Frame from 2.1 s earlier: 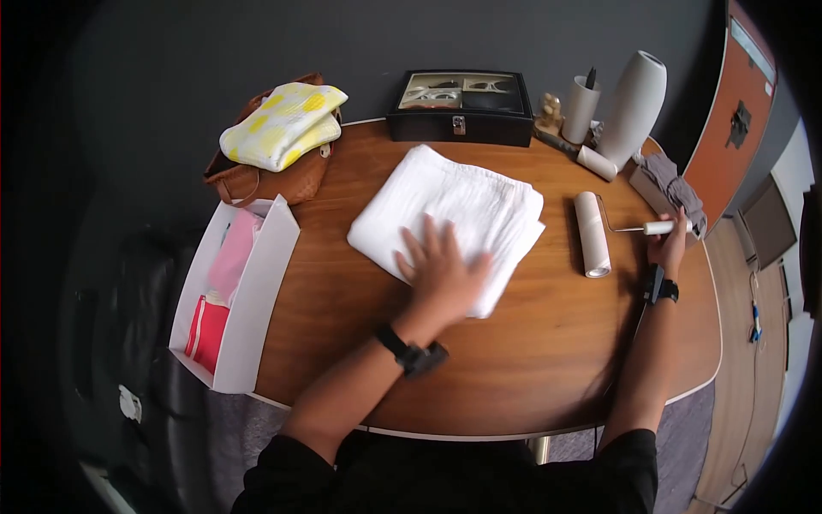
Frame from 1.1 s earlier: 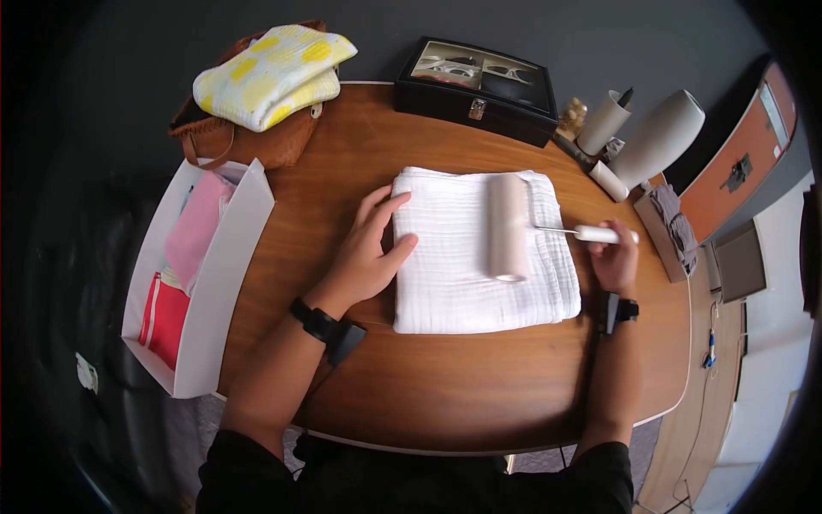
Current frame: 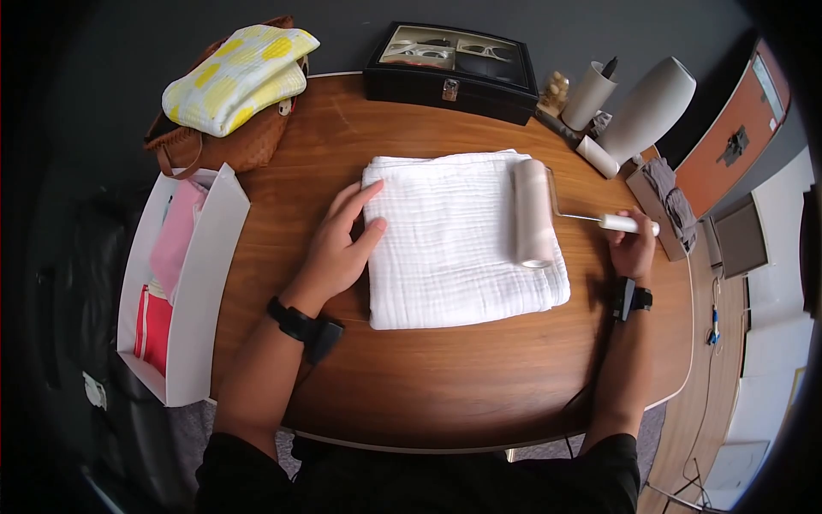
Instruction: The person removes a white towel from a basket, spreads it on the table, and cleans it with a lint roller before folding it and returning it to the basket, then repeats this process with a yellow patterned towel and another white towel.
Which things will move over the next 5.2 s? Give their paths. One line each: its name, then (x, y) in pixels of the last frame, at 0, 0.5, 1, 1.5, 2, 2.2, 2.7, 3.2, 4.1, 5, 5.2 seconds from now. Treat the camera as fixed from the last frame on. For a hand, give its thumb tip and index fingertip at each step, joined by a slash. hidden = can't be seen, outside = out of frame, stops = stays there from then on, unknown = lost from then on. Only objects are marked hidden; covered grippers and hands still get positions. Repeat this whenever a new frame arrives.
folded white towel: (462, 242) (463, 242) (463, 241) (458, 242) (462, 242) (456, 241) (459, 242) (456, 235) (433, 240) (440, 247) (445, 243)
large lint roller with white handle: (534, 213) (511, 212) (418, 215) (521, 219) (458, 219) (512, 219) (459, 218) (431, 218) (385, 203) (408, 295) (397, 195)
left hand: (382, 223)/(381, 187) (380, 225)/(380, 188) (381, 225)/(380, 188) (380, 225)/(380, 188) (378, 222)/(373, 182) (377, 221)/(369, 176) (387, 240)/(395, 197) (384, 195)/(394, 165) (350, 167)/(375, 156) (356, 171)/(385, 176) (340, 162)/(377, 166)
right hand: (636, 209)/(623, 213) (619, 207)/(609, 213) (563, 205)/(544, 215) (621, 209)/(614, 214) (588, 206)/(577, 206) (614, 206)/(604, 205) (587, 202)/(575, 197) (568, 207)/(551, 203) (451, 318)/(457, 292) (435, 429)/(457, 402) (428, 334)/(437, 321)

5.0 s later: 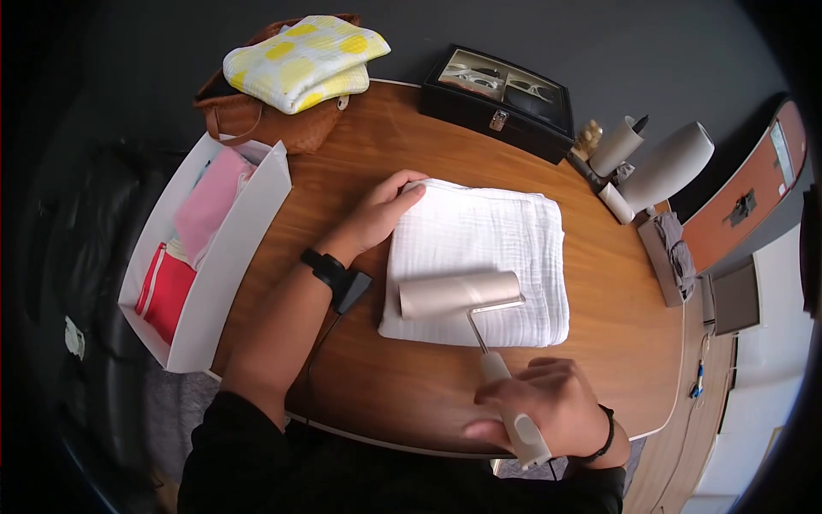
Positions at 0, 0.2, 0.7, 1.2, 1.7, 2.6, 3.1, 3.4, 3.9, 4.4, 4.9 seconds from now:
large lint roller with white handle: (460, 294) (455, 206) (473, 287) (480, 287) (443, 293) (426, 301) (552, 301) (437, 283) (557, 341) (544, 259) (538, 298)
left hand: (412, 177)/(434, 187) (398, 166)/(428, 177) (418, 184)/(430, 191) (425, 196)/(425, 189) (431, 204)/(424, 185) stops
right hand: (468, 419)/(490, 395) (462, 335)/(472, 324) (487, 420)/(506, 392) (562, 399)/(556, 367) (556, 294)/(545, 301) (537, 303)/(521, 301) (647, 281)/(629, 285) (540, 295)/(526, 294) (570, 339)/(583, 344) (579, 265)/(585, 278) (559, 310)/(575, 333)

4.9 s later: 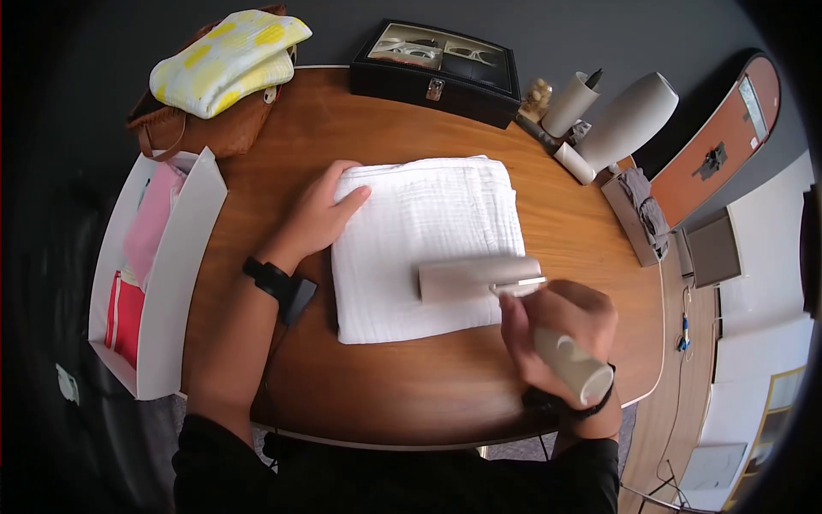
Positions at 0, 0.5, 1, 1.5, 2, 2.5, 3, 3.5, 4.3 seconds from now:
folded white towel: (428, 247) (429, 247) (428, 246) (430, 248) (440, 243) (463, 239) (580, 250) (400, 195) (578, 184)
large lint roller with white handle: (480, 279) (475, 288) (472, 207) (474, 165) (524, 258) (517, 185) (622, 225) (564, 183) (614, 221)
left hand: (367, 189)/(358, 170) (366, 190)/(360, 173) (365, 187)/(358, 170) (365, 191)/(357, 170) (369, 192)/(361, 156) (451, 328)/(463, 294) (514, 261)/(509, 226) (329, 181)/(335, 186) (593, 136)/(561, 103)
right hand: (506, 291)/(529, 316) (497, 325)/(515, 336) (495, 254)/(506, 265) (507, 214)/(506, 216) (555, 247)/(552, 254) (606, 200)/(587, 202) (631, 213)/(620, 213) stops

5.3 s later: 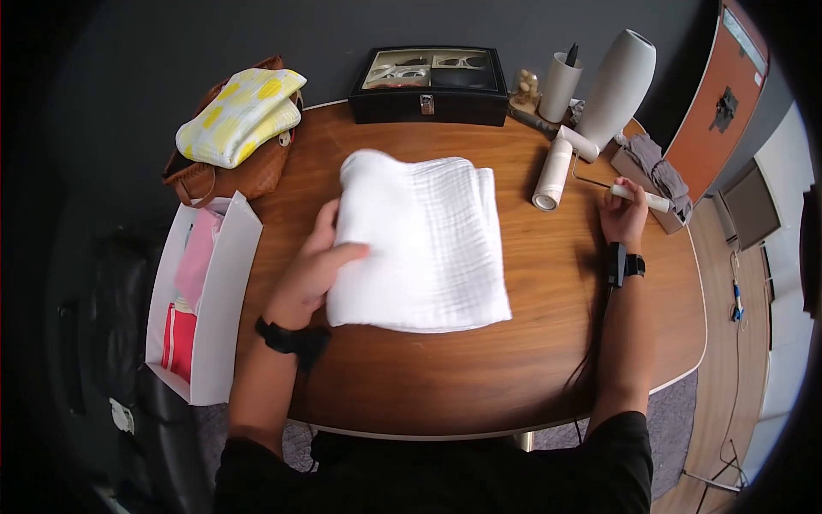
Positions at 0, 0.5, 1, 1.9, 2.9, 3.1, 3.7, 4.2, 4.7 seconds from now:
folded white towel: (419, 244) (627, 186) (422, 233) (430, 219) stops
large lint roller with white handle: (555, 173) (556, 174) (556, 175) (427, 253) (409, 183) (425, 251) (421, 292) (405, 233) (423, 262)
left hand: (370, 246)/(357, 199) (601, 141)/(570, 49) (371, 268)/(371, 224) (398, 308)/(360, 226) (403, 310)/(361, 223) stops
right hand: (633, 180)/(619, 180) (637, 178)/(621, 174) (636, 182)/(620, 182) (467, 303)/(468, 294) (445, 242)/(444, 227) (462, 291)/(469, 279) (477, 304)/(490, 303) (436, 300)/(439, 290) (460, 300)/(467, 299)

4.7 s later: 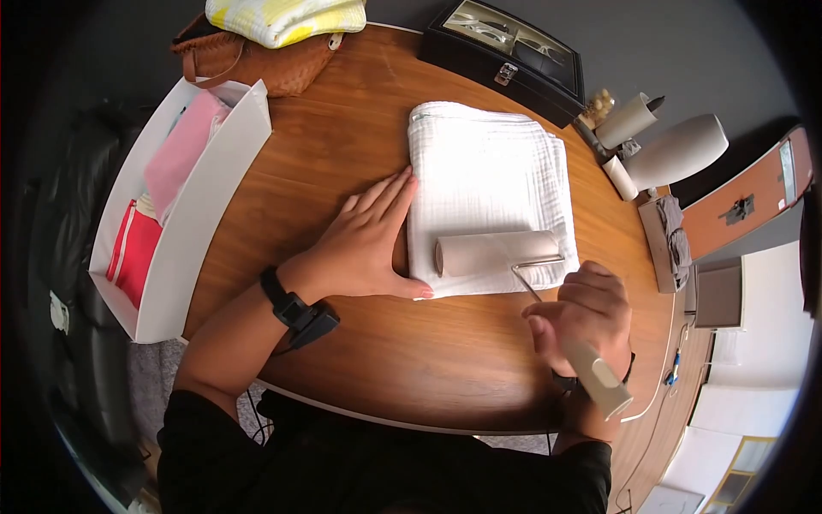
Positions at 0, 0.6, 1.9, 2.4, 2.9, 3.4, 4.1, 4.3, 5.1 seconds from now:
folded white towel: (491, 199) (490, 202) (495, 214) (494, 209) (491, 209) (496, 219) (497, 218) (494, 215) (499, 226)
large lint roller with white handle: (498, 252) (489, 147) (512, 192) (514, 242) (519, 232) (534, 213) (551, 166) (551, 246) (565, 252)
left hand: (420, 289)/(409, 176) (424, 284)/(431, 191) (429, 287)/(413, 177) (428, 287)/(412, 176) (425, 287)/(414, 176) (427, 287)/(417, 177) (427, 284)/(416, 177) (430, 287)/(418, 178) (428, 293)/(426, 181)
right hand: (527, 308)/(538, 311) (505, 259)/(512, 228) (527, 286)/(525, 266) (530, 355)/(548, 309) (546, 341)/(559, 310) (567, 299)/(567, 284) (566, 241)/(566, 231) (583, 320)/(582, 304) (575, 326)/(584, 309)

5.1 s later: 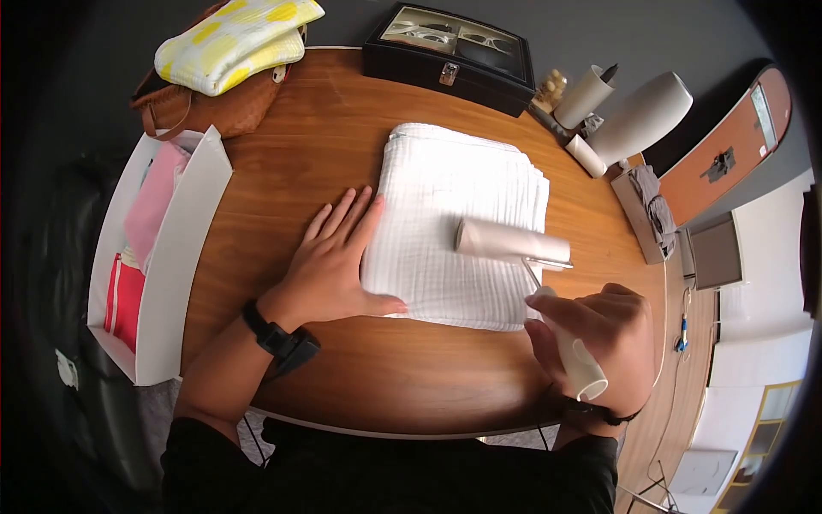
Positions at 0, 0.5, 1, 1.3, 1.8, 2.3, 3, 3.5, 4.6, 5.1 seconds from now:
folded white towel: (455, 227) (459, 230) (457, 231) (455, 230) (453, 229) (453, 229) (453, 230) (451, 229) (480, 233) (482, 239)
large lint roller with white handle: (514, 244) (525, 174) (511, 155) (483, 251) (475, 178) (473, 152) (464, 152) (458, 171) (464, 215) (464, 214)
right hand: (538, 319)/(544, 300) (537, 250)/(542, 234) (533, 226)/(532, 213) (508, 327)/(514, 315) (505, 264)/(507, 248) (502, 250)/(502, 232) (495, 260)/(499, 229) (509, 271)/(509, 250) (553, 261)/(546, 240) (537, 293)/(517, 264)

